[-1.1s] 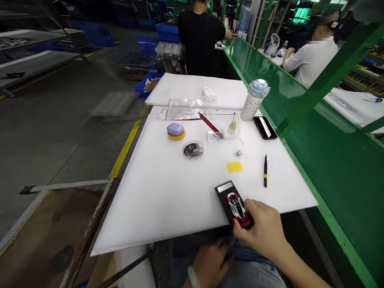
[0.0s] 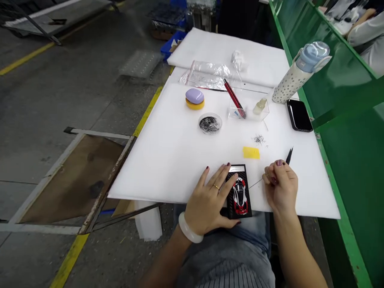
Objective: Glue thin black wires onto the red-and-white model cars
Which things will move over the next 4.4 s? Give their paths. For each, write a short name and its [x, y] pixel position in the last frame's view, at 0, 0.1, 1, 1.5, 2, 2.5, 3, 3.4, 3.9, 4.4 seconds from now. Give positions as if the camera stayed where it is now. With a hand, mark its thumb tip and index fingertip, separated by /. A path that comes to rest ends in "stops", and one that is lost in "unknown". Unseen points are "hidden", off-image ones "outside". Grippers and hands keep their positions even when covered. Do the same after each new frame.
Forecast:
red-and-white model car on black base: [239, 194] [239, 193] [239, 192] [240, 195] [239, 196] [246, 201] [252, 190] [249, 192] stops
thin glue applicator needle: [258, 182] [258, 184] [258, 185] [276, 90] [270, 96] stops
black tweezers with yellow band: [289, 158] [289, 158] [289, 158] [289, 158] [289, 158] [307, 141] [308, 131] [297, 136] [300, 135] [291, 127]
left hand: [243, 220]/[237, 174] [243, 218]/[237, 174] [244, 217]/[237, 174] [241, 219]/[239, 176] [243, 222]/[237, 178] [252, 237]/[240, 180] [258, 222]/[246, 172] [255, 229]/[243, 174] [256, 232]/[244, 175] [255, 233]/[243, 175]
right hand: [277, 160]/[276, 173] [270, 164]/[272, 179] [273, 165]/[273, 180] [282, 74]/[281, 90] [300, 162]/[285, 157] [288, 149]/[287, 152] [284, 136]/[285, 140] [278, 138]/[282, 142] [279, 135]/[285, 140] [270, 131]/[275, 134]

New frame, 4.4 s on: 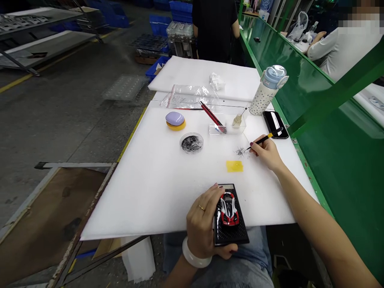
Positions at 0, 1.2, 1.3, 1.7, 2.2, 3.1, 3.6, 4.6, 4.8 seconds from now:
black tweezers with yellow band: [263, 139] [257, 177] [259, 176] [266, 164] [262, 165] [257, 197] stops
left hand: [237, 256]/[224, 192] [241, 253]/[229, 189] [240, 254]/[228, 189] [239, 255]/[223, 189] [241, 258]/[224, 191] [245, 254]/[223, 193] stops
right hand: [248, 143]/[253, 145] [237, 183]/[242, 185] [239, 181]/[244, 184] [246, 162]/[251, 166] [243, 163]/[249, 166] [247, 198]/[251, 201] stops

